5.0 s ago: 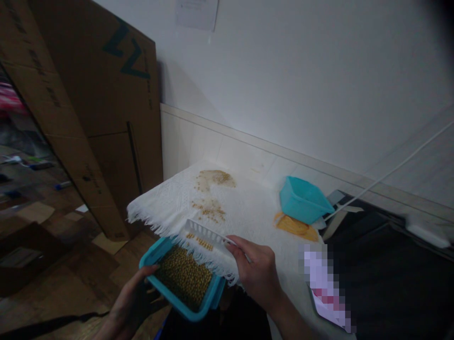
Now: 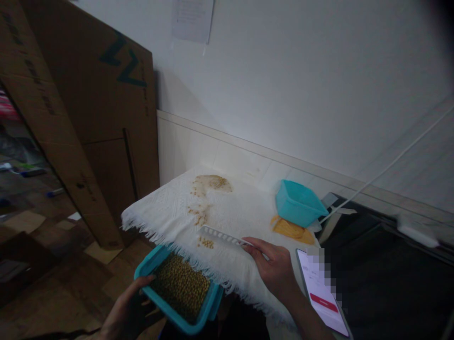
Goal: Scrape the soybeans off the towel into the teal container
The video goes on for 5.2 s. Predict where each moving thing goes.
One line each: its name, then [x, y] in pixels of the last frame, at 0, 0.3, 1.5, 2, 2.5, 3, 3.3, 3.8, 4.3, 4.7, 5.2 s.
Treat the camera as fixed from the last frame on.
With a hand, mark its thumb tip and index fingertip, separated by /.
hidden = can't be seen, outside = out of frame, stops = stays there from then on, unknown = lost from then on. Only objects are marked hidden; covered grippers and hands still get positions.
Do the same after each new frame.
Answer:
teal container holding soybeans: hidden [178, 288] [179, 288] [179, 288] [179, 288] [180, 288] [179, 288] [177, 285] [170, 282] stops
white slotted plastic scraper: [223, 240] [221, 240] [222, 244] [237, 240] [234, 251] [216, 264] [224, 239] [242, 215] [211, 202] [205, 208] [195, 216]
loose soybeans: [203, 227] [202, 228] [200, 215] [200, 215] [200, 215] [200, 215] [200, 215] [200, 215] [200, 215] [196, 217] [195, 219]
right hand: [248, 242]/[239, 243] [246, 243]/[237, 245] [247, 252]/[237, 252] [261, 251]/[252, 248] [260, 264]/[251, 262] [248, 271]/[235, 270] [241, 230]/[238, 233] [252, 205]/[253, 207] [224, 201]/[221, 200] [219, 207]/[213, 205] [212, 218]/[204, 217]

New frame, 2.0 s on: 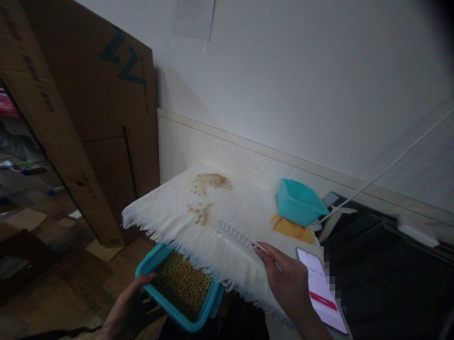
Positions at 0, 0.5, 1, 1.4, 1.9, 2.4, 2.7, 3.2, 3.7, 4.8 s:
teal container holding soybeans: [179, 285] [179, 285] [180, 285] [179, 285] [178, 282] [171, 279] [169, 280] [168, 281] [168, 280] hidden
white slotted plastic scraper: [238, 238] [235, 249] [216, 261] [224, 237] [242, 213] [212, 200] [206, 206] [195, 214] [201, 213] [227, 198]
loose soybeans: [201, 214] [201, 214] [201, 214] [201, 214] [201, 214] [201, 214] [197, 215] [196, 218] hidden [219, 208]
left hand: [158, 273]/[155, 279] [156, 273]/[155, 280] [157, 273]/[155, 280] [155, 273]/[154, 280] [152, 273]/[150, 276] [148, 268]/[145, 277] [145, 268]/[145, 277] [144, 268]/[144, 274] [146, 267]/[146, 273] unknown
right hand: [261, 249]/[252, 246] [260, 262]/[251, 260] [249, 269]/[235, 268] [241, 228]/[238, 231] [252, 203]/[253, 205] [225, 199]/[221, 199] [220, 205]/[214, 204] [213, 216]/[205, 215] [213, 205]/[211, 207] [241, 202]/[236, 200]

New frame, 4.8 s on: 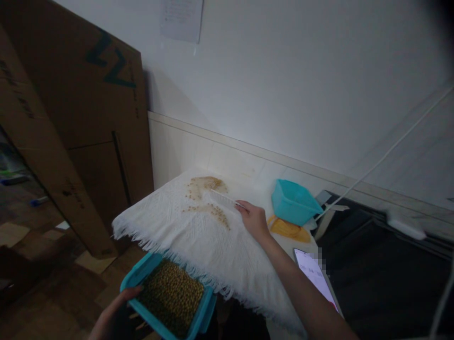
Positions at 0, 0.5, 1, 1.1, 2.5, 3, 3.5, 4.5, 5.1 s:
teal container holding soybeans: hidden hidden [174, 301] [175, 303] hidden [189, 308] stops
white slotted plastic scraper: [223, 202] [219, 223] [221, 230] [221, 229] [240, 262] [244, 260] [245, 268] [240, 265] [235, 250]
loose soybeans: [215, 213] [216, 225] [216, 230] [215, 230] [210, 240] [214, 244] [214, 247] [214, 249] [207, 243]
right hand: [237, 206]/[232, 204] [238, 227]/[230, 225] [244, 241]/[234, 236] [241, 236]/[232, 233] [267, 285]/[253, 278] [273, 282]/[261, 275] [278, 287]/[264, 280] [272, 278]/[258, 274] [262, 264]/[250, 258]

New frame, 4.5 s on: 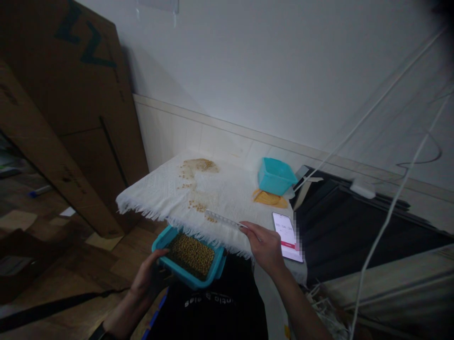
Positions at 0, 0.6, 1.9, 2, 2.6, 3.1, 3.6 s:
teal container holding soybeans: [189, 256] [188, 255] [181, 253] stops
white slotted plastic scraper: [223, 220] [219, 210] [201, 204] [201, 204] [199, 204] [196, 206] [193, 206]
loose soybeans: [202, 210] [196, 206] [191, 210] [191, 210] [189, 211] [185, 214] [184, 215]
left hand: [169, 250]/[166, 257] [167, 249]/[165, 256] [160, 247]/[160, 251] stops
right hand: [246, 226]/[236, 225] [238, 217]/[230, 215] [217, 209]/[211, 207] [216, 209]/[210, 208] [215, 210]/[207, 208] stops

